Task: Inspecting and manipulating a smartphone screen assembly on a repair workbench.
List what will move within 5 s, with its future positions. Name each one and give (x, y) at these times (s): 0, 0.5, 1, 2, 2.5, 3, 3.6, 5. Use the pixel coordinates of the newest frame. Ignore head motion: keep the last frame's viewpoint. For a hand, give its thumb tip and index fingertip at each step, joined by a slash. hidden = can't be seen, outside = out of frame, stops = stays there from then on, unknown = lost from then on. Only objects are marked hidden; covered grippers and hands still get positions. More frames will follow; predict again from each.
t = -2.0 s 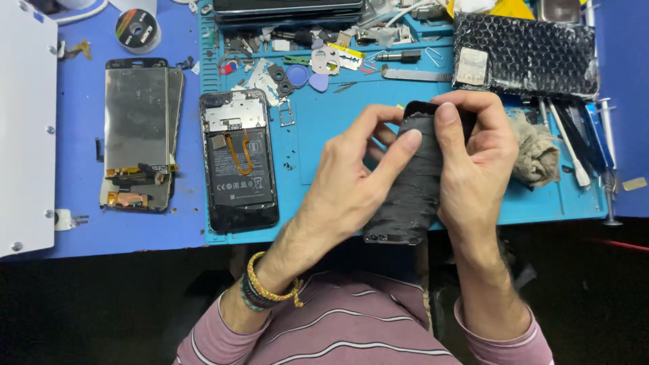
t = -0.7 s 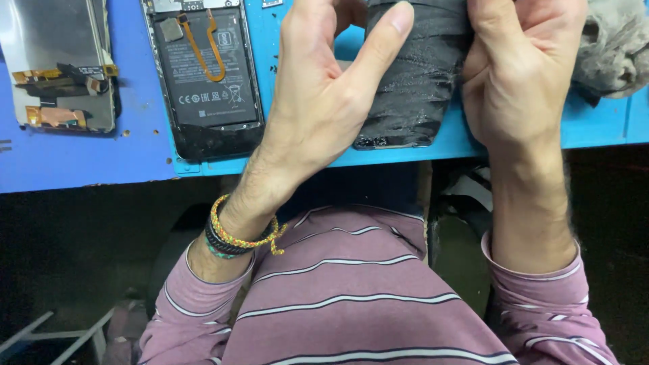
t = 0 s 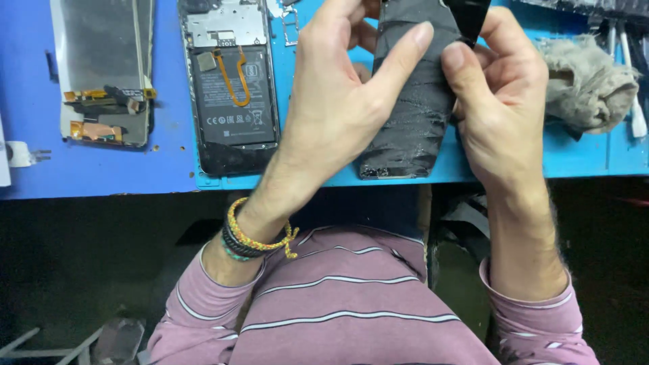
left hand: (425, 34)/(408, 2) (423, 39)/outside (419, 46)/outside outside outside outside outside outside
right hand: (449, 47)/(445, 29) outside outside (454, 3)/outside outside outside/(433, 0) outside outside

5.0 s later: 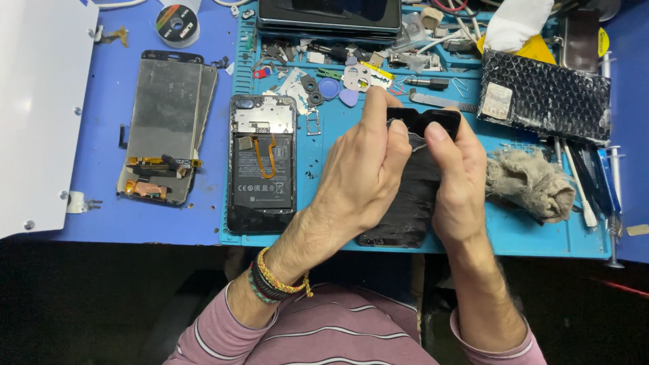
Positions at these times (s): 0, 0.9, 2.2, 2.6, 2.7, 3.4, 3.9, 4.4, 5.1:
left hand: (399, 125)/(397, 116) (405, 119)/(387, 128) (388, 120)/(380, 140) (393, 121)/(383, 126) (390, 124)/(385, 125) (379, 134)/(386, 126) (380, 130)/(375, 136) (380, 127)/(372, 140) (367, 131)/(372, 151)
right hand: (435, 129)/(418, 120) (419, 142)/(427, 137) (432, 125)/(423, 132) (429, 127)/(418, 124) (430, 127)/(420, 128) (433, 128)/(433, 141) stops

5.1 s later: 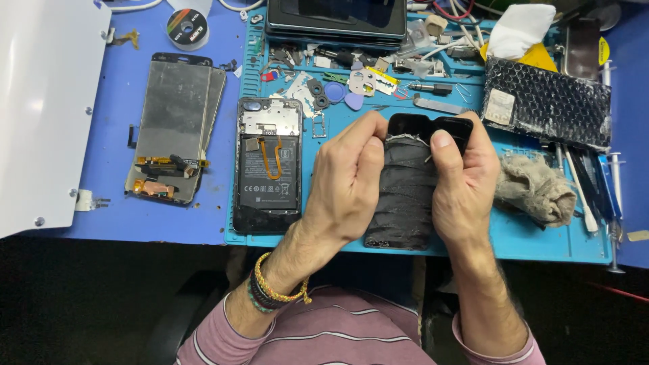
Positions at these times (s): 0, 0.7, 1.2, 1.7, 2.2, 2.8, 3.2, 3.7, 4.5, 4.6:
left hand: (379, 135)/(382, 154) (386, 130)/(389, 160) (391, 134)/(385, 160) (405, 131)/(394, 157) (390, 152)/(400, 129) (413, 148)/(404, 138) (409, 136)/(395, 147) (400, 150)/(397, 137) (410, 148)/(397, 134) (404, 148)/(399, 133)
right hand: (442, 132)/(442, 146) (444, 135)/(436, 147) (413, 131)/(425, 139) (417, 151)/(431, 132) (417, 132)/(430, 143) (440, 140)/(439, 142) (415, 139)/(439, 149) (424, 132)/(436, 141) (442, 150)/(430, 125) (439, 141)/(429, 125)

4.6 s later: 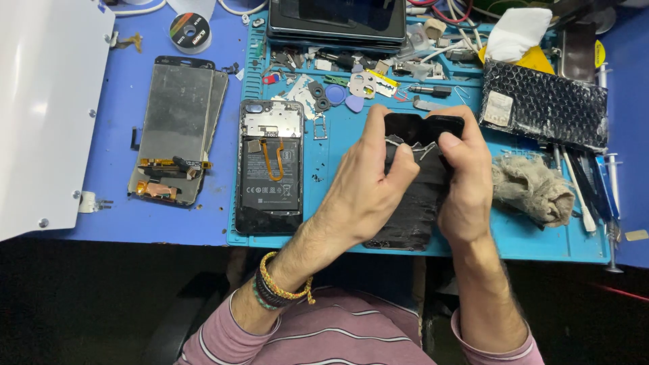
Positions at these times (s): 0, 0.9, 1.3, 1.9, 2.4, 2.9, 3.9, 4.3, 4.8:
left hand: (406, 149)/(400, 134) (416, 142)/(401, 133) (396, 142)/(398, 135) (396, 129)/(393, 140) (398, 126)/(396, 144) (402, 129)/(398, 137) (394, 127)/(412, 143) (387, 126)/(411, 145) (391, 126)/(408, 156)
right hand: (440, 141)/(430, 127) (452, 145)/(436, 122) (413, 135)/(425, 128) (439, 149)/(431, 121) (424, 141)/(419, 124) (424, 140)/(416, 118) (437, 139)/(420, 123) (453, 145)/(426, 124) (443, 147)/(426, 113)

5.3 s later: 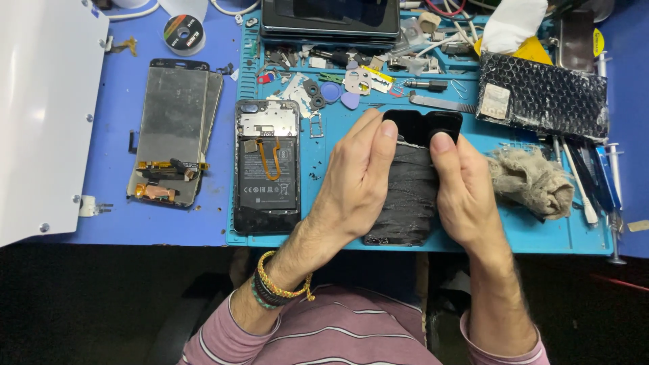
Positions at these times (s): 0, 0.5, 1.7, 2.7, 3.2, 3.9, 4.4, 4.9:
left hand: (384, 121)/(399, 153) (385, 122)/(394, 158) (409, 136)/(388, 126) (410, 142)/(394, 134) (394, 142)/(390, 113) (380, 134)/(397, 138) (381, 134)/(390, 145) (392, 129)/(393, 153)
right hand: (445, 134)/(418, 146) (437, 150)/(417, 111) (431, 143)/(421, 121) (434, 147)/(426, 121) (436, 146)/(426, 127) (442, 142)/(429, 128) stops

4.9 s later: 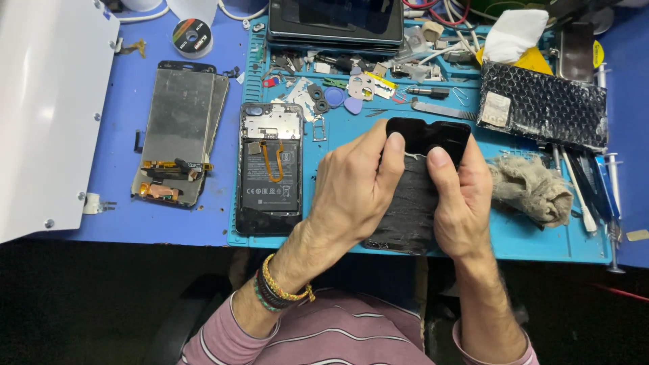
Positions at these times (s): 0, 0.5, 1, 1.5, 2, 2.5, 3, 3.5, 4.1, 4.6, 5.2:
black phone screen panel with adhesive residue: (413, 187) (415, 186) (413, 186) (414, 188) (414, 187) (418, 188) (416, 188) (420, 189) (419, 188) (421, 190) (433, 189)
left hand: (395, 134)/(395, 157) (382, 136)/(390, 158) (378, 135)/(377, 160) (395, 135)/(386, 166) (378, 139)/(382, 165) (393, 137)/(399, 157) (386, 149)/(389, 163) (392, 148)/(403, 159) (385, 161)/(412, 141) (399, 148)/(390, 175) (378, 165)/(402, 168)
right hand: (444, 147)/(432, 137) (445, 148)/(434, 136) (442, 152)/(431, 140) (443, 149)/(430, 138) (443, 151)/(431, 141) (448, 152)/(438, 140) (449, 154)/(440, 142) (453, 158)/(439, 150) (422, 152)/(436, 160) (429, 150)/(440, 154) (446, 152)/(456, 153)

